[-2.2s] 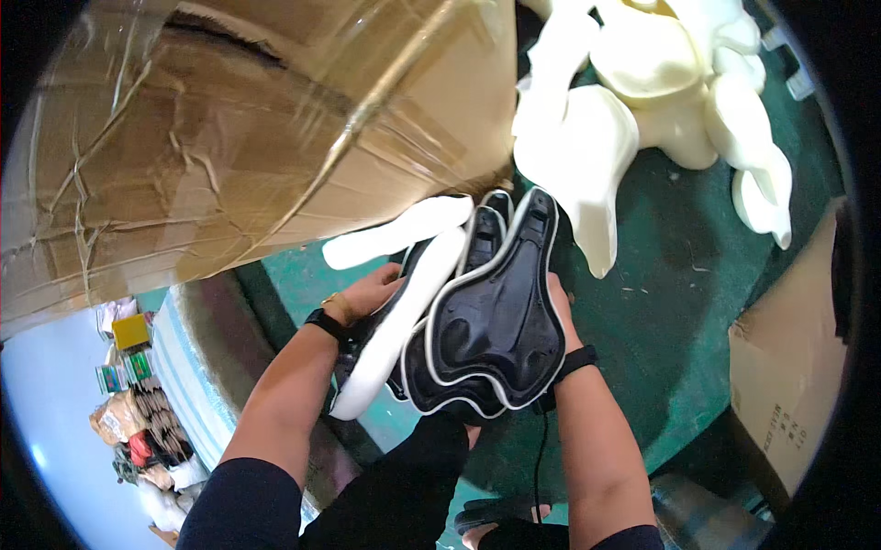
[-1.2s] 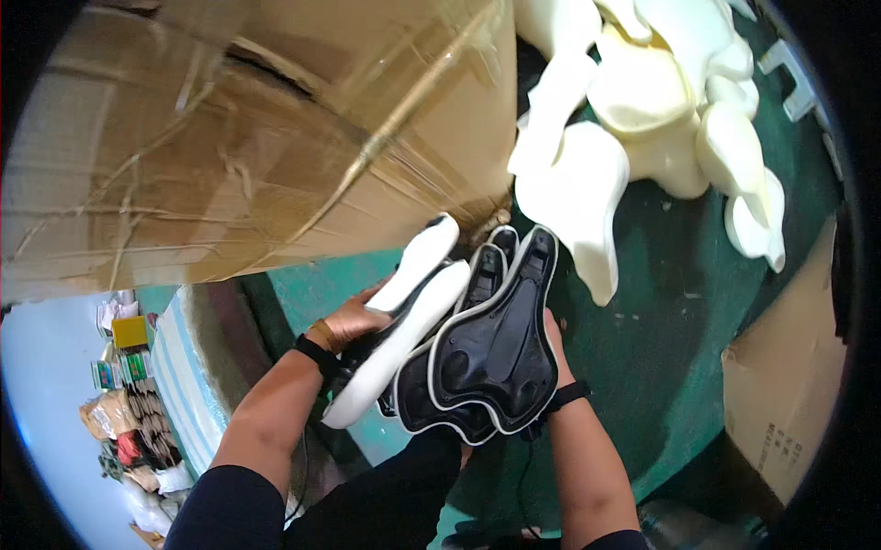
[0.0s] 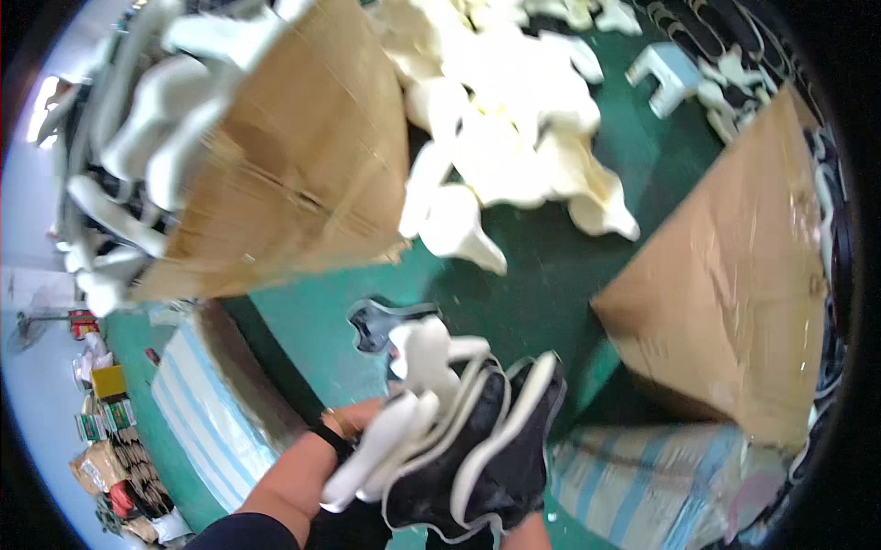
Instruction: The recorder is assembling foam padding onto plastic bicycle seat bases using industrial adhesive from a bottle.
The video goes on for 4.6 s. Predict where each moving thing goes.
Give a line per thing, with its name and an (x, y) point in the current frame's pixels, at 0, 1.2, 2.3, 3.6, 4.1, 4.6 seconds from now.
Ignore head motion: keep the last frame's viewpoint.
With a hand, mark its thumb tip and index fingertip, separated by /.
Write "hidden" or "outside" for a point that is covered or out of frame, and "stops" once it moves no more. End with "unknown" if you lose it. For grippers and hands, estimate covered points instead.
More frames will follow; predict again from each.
stack of foam-padded bicycle seats: (447, 440) (650, 167) (824, 257) (826, 228) stops
black seat base with white foam edge: (385, 320) (385, 320) (385, 320) (385, 320) (406, 311) (419, 342)
white foam-padded bicycle seat: (429, 355) hidden hidden (435, 335) (432, 371) (488, 344)

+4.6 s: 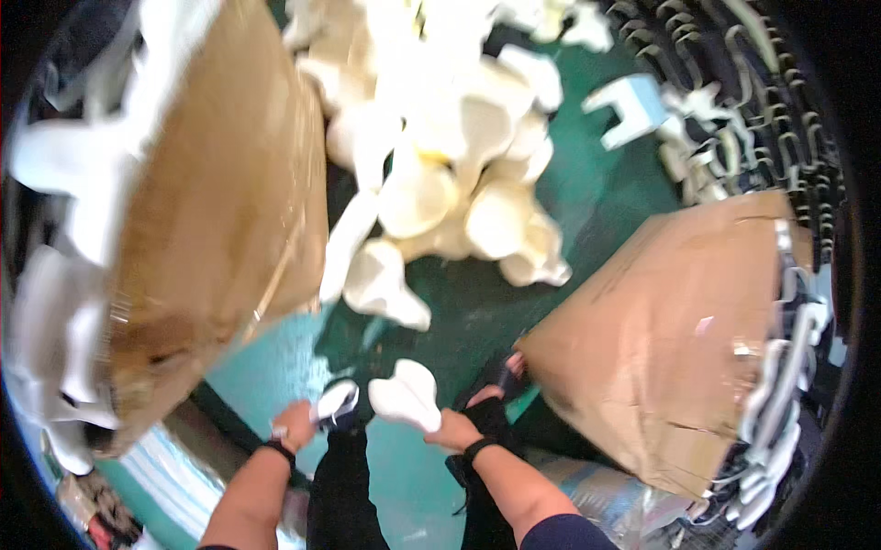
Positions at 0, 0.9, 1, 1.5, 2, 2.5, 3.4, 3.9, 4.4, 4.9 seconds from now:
stack of foam-padded bicycle seats: (759, 286) (759, 286) (759, 286) (759, 286) (770, 317) (820, 258) hidden hidden hidden hidden
black seat base with white foam edge: (341, 404) (826, 339) (825, 347) (793, 373) hidden hidden hidden hidden hidden hidden
white foam-padded bicycle seat: (406, 396) hidden hidden (799, 394) (805, 399) hidden hidden hidden hidden hidden
left hand: (313, 423)/(307, 414) (738, 329)/(700, 312) (719, 309)/(680, 289) (594, 24)/(577, 28) (681, 64)/(672, 65) outside (650, 15)/(630, 14) (601, 1)/(590, 10) (685, 24)/(676, 27) (708, 22)/(714, 36)

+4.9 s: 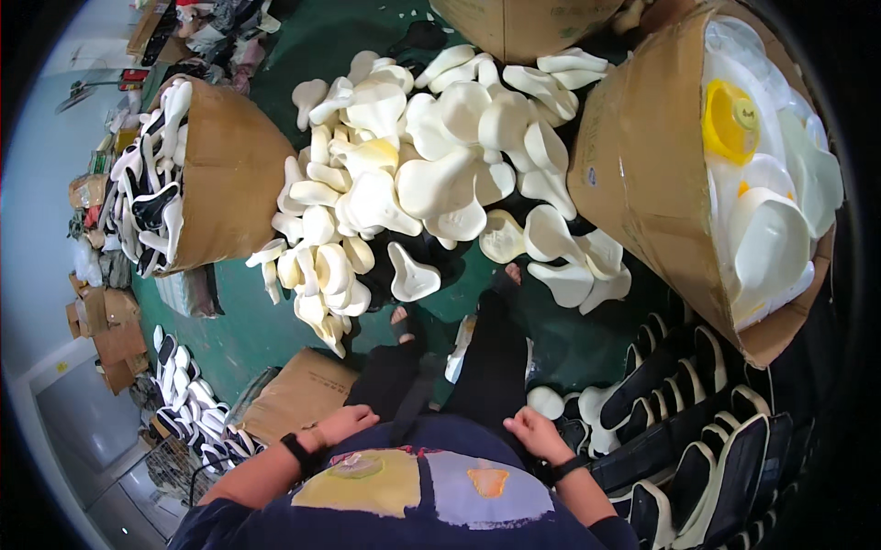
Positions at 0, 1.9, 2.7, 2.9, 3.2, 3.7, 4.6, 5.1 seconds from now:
small light blue plastic stool: (464, 351) (436, 388) hidden hidden hidden hidden hidden hidden
yellow honey pomelo drink bottle: (730, 124) (730, 124) (730, 124) (730, 124) (730, 124) (745, 103) (574, 279) (456, 301)
pale yellow bottle cap: (745, 113) (745, 113) (745, 113) (745, 113) (745, 113) (760, 94) (553, 356) (433, 312)
left hand: (378, 420)/(372, 423) (415, 296)/(418, 278) (425, 290)/(427, 279) (425, 294)/(428, 286) (465, 361)/(486, 348) (491, 238)/(501, 237) (496, 258)/(503, 227) (441, 336)/(437, 291)
right hand: (506, 424)/(518, 429) (442, 386)/(447, 373) (536, 277)/(539, 267) (540, 257)/(543, 246) (646, 261)/(663, 247) (745, 98)/(785, 74) (573, 335)/(576, 327) (437, 319)/(441, 298)

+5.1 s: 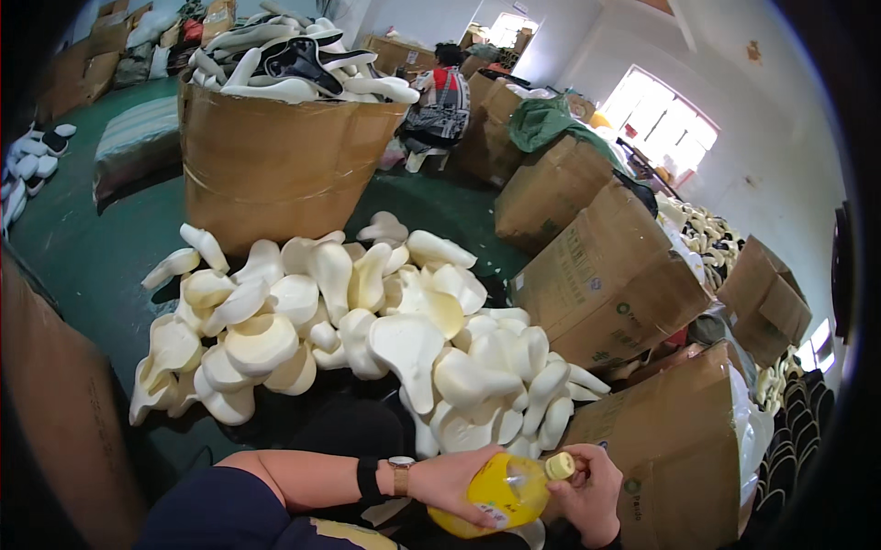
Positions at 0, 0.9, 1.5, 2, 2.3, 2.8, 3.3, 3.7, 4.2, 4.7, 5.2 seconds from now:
yellow honey pomelo drink bottle: (496, 495) (492, 509) (500, 505) (480, 534) (521, 511) (611, 507) (688, 456) (768, 429) (782, 427) stops
pale yellow bottle cap: (559, 466) (564, 519) (577, 513) outside (668, 519) (639, 521) hidden hidden hidden hidden hidden
left hand: (488, 524)/(514, 464) (472, 532)/(519, 485) (473, 533)/(520, 485) outside/(517, 531) (477, 542)/(548, 486) (574, 534)/(634, 486) (657, 470)/(708, 461) (729, 450)/(791, 444) unknown
right hand: (541, 484)/(569, 456) (550, 528)/(556, 507) (568, 524)/(562, 509) outside (627, 532)/(645, 517) (607, 529)/(630, 509) (611, 521)/(632, 504) (626, 519)/(645, 501) stops

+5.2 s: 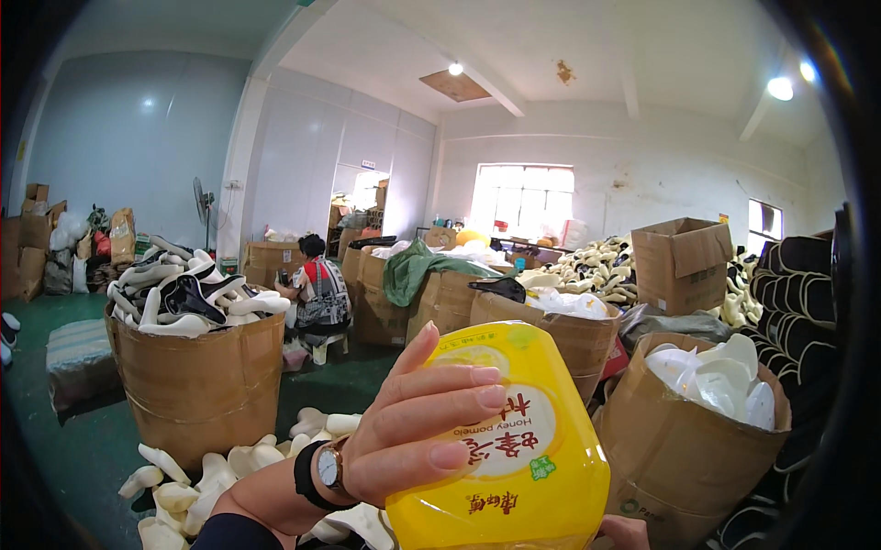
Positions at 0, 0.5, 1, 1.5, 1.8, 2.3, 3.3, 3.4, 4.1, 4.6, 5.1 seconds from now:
yellow honey pomelo drink bottle: (498, 439) (497, 442) (496, 446) (491, 447) (492, 449) (487, 449) (462, 452) (461, 452) (448, 447) (427, 499) (448, 548)
left hand: (490, 463)/(465, 447) (491, 467)/(458, 453) (495, 471)/(452, 460) (489, 470)/(446, 460) (490, 472)/(449, 464) (487, 472)/(440, 468) (459, 474)/(402, 469) (459, 474)/(400, 468) (448, 469)/(391, 457) (427, 533)/(391, 487) outside/(448, 512)
right hand: (575, 547)/(581, 526) (576, 549)/(581, 529) outside/(582, 530) outside/(579, 531) outside/(580, 531) outside/(579, 533) (574, 546)/(578, 522) (574, 545)/(578, 521) (577, 536)/(578, 516) (571, 531)/(572, 512) outside/(580, 513)

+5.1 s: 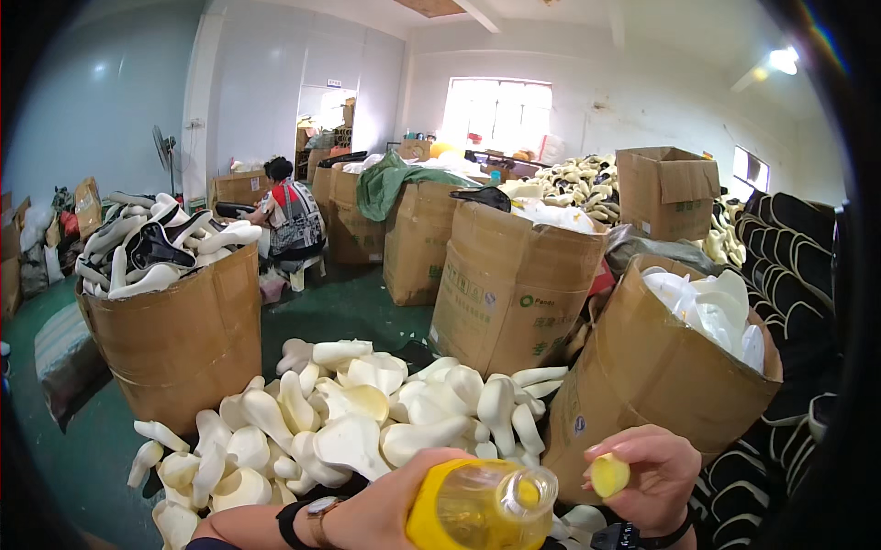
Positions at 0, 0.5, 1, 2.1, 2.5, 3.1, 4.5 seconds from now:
yellow honey pomelo drink bottle: (478, 505) (470, 522) (475, 508) (478, 506) (473, 502) (472, 494) (675, 279)
pale yellow bottle cap: (608, 474) (524, 503) (522, 489) (521, 489) (517, 486) (509, 474) (684, 251)
left hand: outside/(471, 463) outside/(476, 504) (470, 541)/(470, 484) (475, 533)/(466, 483) (470, 529)/(462, 477) (472, 530)/(470, 465) (382, 535)/(378, 513)
right hand: (595, 492)/(617, 450) (530, 524)/(523, 498) (520, 487)/(525, 467) (512, 491)/(534, 487) (512, 489)/(531, 491) (490, 535)/(493, 476) (658, 295)/(691, 275)

